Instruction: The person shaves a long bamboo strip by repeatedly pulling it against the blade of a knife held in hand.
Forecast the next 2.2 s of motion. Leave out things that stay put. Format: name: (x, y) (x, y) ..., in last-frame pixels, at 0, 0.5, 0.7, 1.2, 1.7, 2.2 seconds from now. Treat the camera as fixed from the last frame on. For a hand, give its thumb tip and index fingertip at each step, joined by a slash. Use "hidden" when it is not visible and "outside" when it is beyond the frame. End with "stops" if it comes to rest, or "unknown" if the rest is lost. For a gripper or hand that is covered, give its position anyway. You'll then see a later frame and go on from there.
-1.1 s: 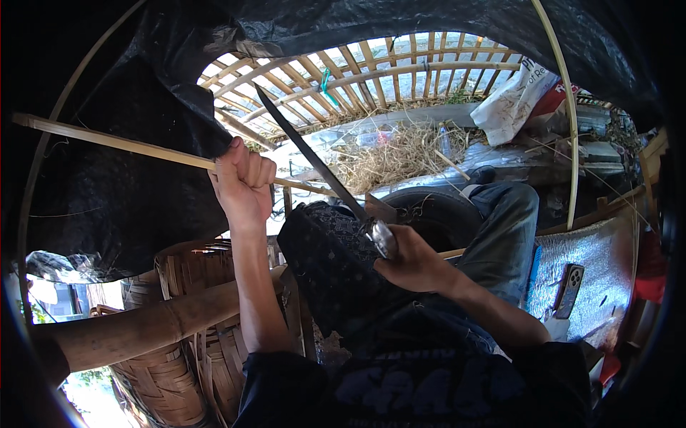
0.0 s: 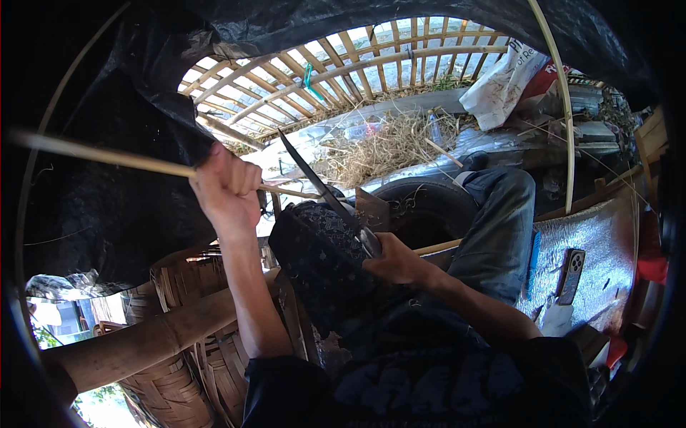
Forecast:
long bamboo strip: (182, 171) (174, 175) (173, 181) (190, 193) (206, 203) (241, 208)
long knife: (330, 199) (334, 190) (328, 169) (321, 174) (354, 198) (393, 187)
left hand: (210, 142)/(216, 187) (201, 144)/(206, 189) (194, 151)/(203, 194) unknown
right hand: (366, 261)/(370, 257) (367, 253)/(371, 251) (368, 244)/(372, 230) (365, 249)/(365, 230) (388, 254)/(389, 246) (425, 255)/(429, 237)

